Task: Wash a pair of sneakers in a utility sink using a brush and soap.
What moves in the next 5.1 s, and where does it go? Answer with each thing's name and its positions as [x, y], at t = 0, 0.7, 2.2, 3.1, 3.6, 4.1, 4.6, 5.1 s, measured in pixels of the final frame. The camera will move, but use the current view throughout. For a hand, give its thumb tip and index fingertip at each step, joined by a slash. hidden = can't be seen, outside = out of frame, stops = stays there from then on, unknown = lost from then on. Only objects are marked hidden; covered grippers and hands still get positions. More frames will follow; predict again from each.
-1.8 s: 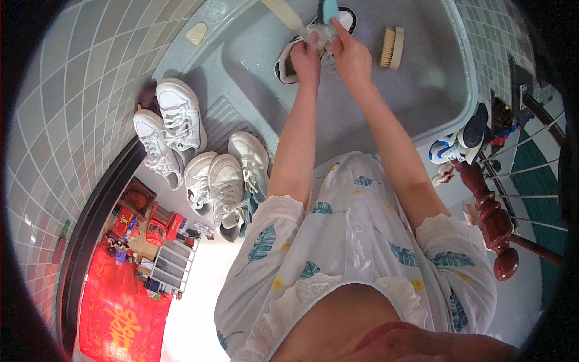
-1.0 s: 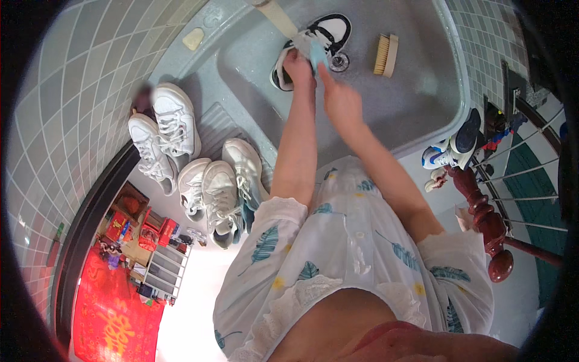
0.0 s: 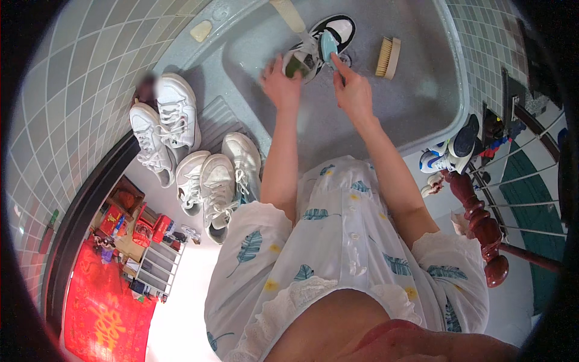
black and white sneaker: [317, 48] [326, 36] [318, 60] [316, 67] [315, 64] [314, 65] stops
light blue long-handled brush: [332, 53] [299, 24] [348, 42] [345, 74] [318, 49] [312, 72] [309, 50] [310, 69]
left hand: [284, 68]/[271, 54] [286, 56]/[281, 46] [327, 69]/[332, 63] [320, 77]/[321, 63] [304, 67]/[303, 55] [303, 70]/[303, 62] [296, 70]/[299, 64] [299, 71]/[301, 55]
right hand: [339, 74]/[332, 56] [308, 39]/[300, 25] [345, 58]/[346, 45] [349, 86]/[351, 71] [321, 53]/[318, 46] [309, 82]/[304, 73] [311, 60]/[311, 50] [312, 77]/[309, 65]

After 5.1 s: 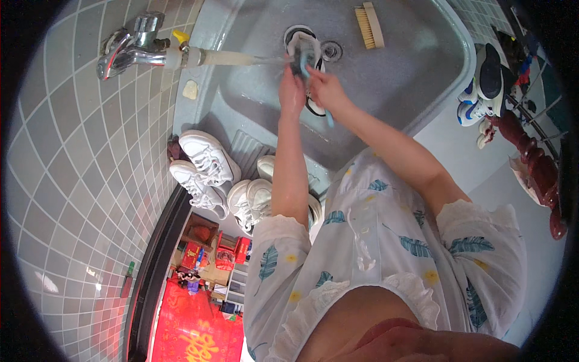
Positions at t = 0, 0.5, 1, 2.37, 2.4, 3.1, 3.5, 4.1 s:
light blue long-handled brush: [306, 71] [307, 51] [310, 65] [317, 54] [313, 55] [310, 75] [306, 67] [309, 75]
left hand: [298, 76]/[293, 61] [307, 74]/[303, 60] [301, 72]/[297, 58] [303, 75]/[296, 64] [305, 75]/[298, 64] [310, 84]/[288, 67] stops
right hand: [311, 78]/[304, 68] [312, 58]/[307, 50] [311, 72]/[305, 64] [310, 45]/[319, 48] [310, 45]/[319, 49] [300, 57]/[308, 62] stops

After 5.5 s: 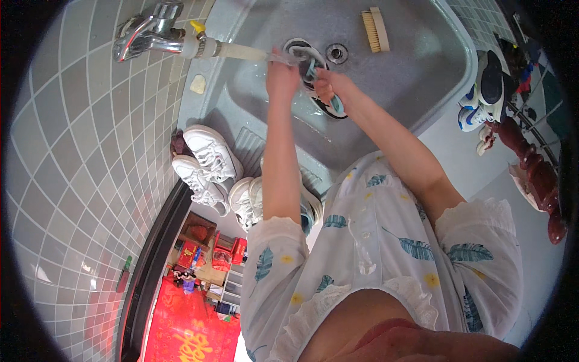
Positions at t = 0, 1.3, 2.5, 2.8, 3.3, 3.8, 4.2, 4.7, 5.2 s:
black and white sneaker: [311, 74] [324, 29] [316, 35] [318, 37] [323, 29] [322, 32] [323, 32] [328, 32] [320, 26]
light blue long-handled brush: [318, 80] [317, 57] [308, 64] [316, 69] [299, 55] [316, 61] [318, 65] [336, 69] [315, 71]
left hand: [290, 59]/[279, 42] [310, 58]/[322, 54] [298, 66]/[309, 62] [301, 66]/[309, 61] [328, 62]/[314, 57] [317, 67]/[311, 64] [316, 67]/[308, 60] [309, 68]/[326, 61] [294, 53]/[306, 48]
right hand: [317, 74]/[315, 76] [321, 65]/[319, 57] [312, 75]/[308, 65] [324, 84]/[317, 71] [327, 61]/[301, 47] [331, 77]/[316, 60] [340, 79]/[315, 61] [349, 76]/[335, 67] [320, 68]/[311, 62]

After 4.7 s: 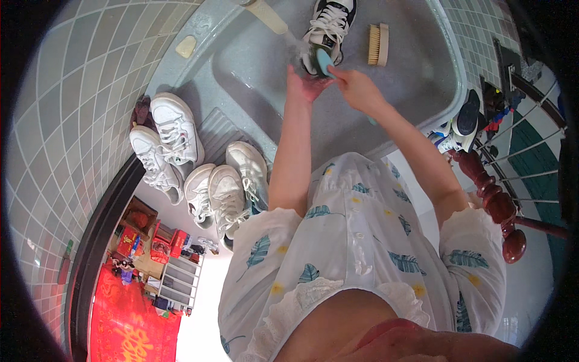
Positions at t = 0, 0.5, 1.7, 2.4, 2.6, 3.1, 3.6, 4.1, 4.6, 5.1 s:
black and white sneaker: [327, 33] [319, 26] [324, 26] [323, 26] [324, 24] [320, 25] [323, 24] [326, 22] [284, 45] [284, 46]
light blue long-handled brush: [329, 70] [306, 66] [312, 55] [320, 63] [321, 53] [318, 66] [332, 63] [356, 50] [314, 57] [320, 56]
left hand: [297, 63]/[315, 60] [285, 45]/[298, 43] [285, 48]/[300, 45] [287, 47]/[297, 40] [287, 49]/[296, 42] [281, 44]/[292, 39] [287, 51]/[278, 54] [313, 28]/[309, 35] [273, 52]/[274, 55] [284, 46]/[279, 45]
right hand: [341, 79]/[328, 67] [312, 65]/[304, 57] [319, 63]/[309, 60] [332, 82]/[323, 58] [336, 72]/[322, 45] [328, 86]/[317, 61] [343, 80]/[336, 60] [360, 64]/[357, 44] [320, 70]/[314, 56] [329, 68]/[321, 52]

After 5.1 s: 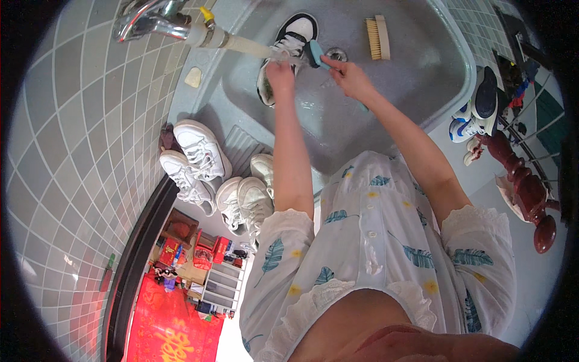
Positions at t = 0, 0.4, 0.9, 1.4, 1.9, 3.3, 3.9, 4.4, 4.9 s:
black and white sneaker: [288, 56] [290, 53] [290, 55] [285, 57] [280, 63] [282, 58] [308, 35] [343, 46] [305, 42]
light blue long-handled brush: [322, 61] [292, 40] [293, 46] [291, 51] [287, 55] [291, 62] [356, 97] [356, 103] [356, 92]
left hand: [287, 57]/[284, 56] [289, 55]/[290, 55] [277, 50]/[286, 49] [277, 50]/[289, 54] [276, 54]/[287, 58] [273, 55]/[284, 55] [300, 27]/[307, 36] [322, 40]/[328, 22] [288, 27]/[302, 30]
right hand: [333, 71]/[323, 57] [305, 51]/[293, 37] [298, 57]/[288, 44] [304, 66]/[291, 53] [300, 69]/[288, 54] [304, 79]/[294, 64] [365, 111]/[358, 95] [365, 116]/[357, 100] [367, 106]/[358, 90]

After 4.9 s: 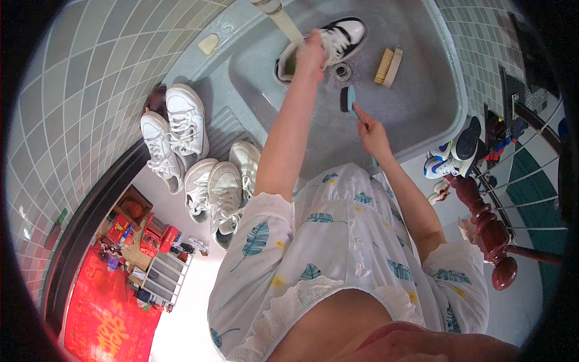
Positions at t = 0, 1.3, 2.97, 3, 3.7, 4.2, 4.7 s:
black and white sneaker: [323, 48] [310, 58] [329, 64] [328, 64] [285, 65] [293, 58] [311, 68]
light blue long-handled brush: [353, 108] [344, 41] [405, 105] [405, 105] [403, 106] [405, 103] [345, 109]
left hand: [314, 29]/[324, 37] [312, 47]/[313, 51] [307, 33]/[321, 44] [303, 33]/[319, 41] [258, 52]/[279, 43] [255, 51]/[271, 53] [296, 49]/[304, 53]
right hand: [359, 123]/[356, 106] [348, 57]/[347, 38] [406, 125]/[409, 104] [406, 125]/[408, 104] [405, 126]/[405, 105] [406, 124]/[408, 102] outside

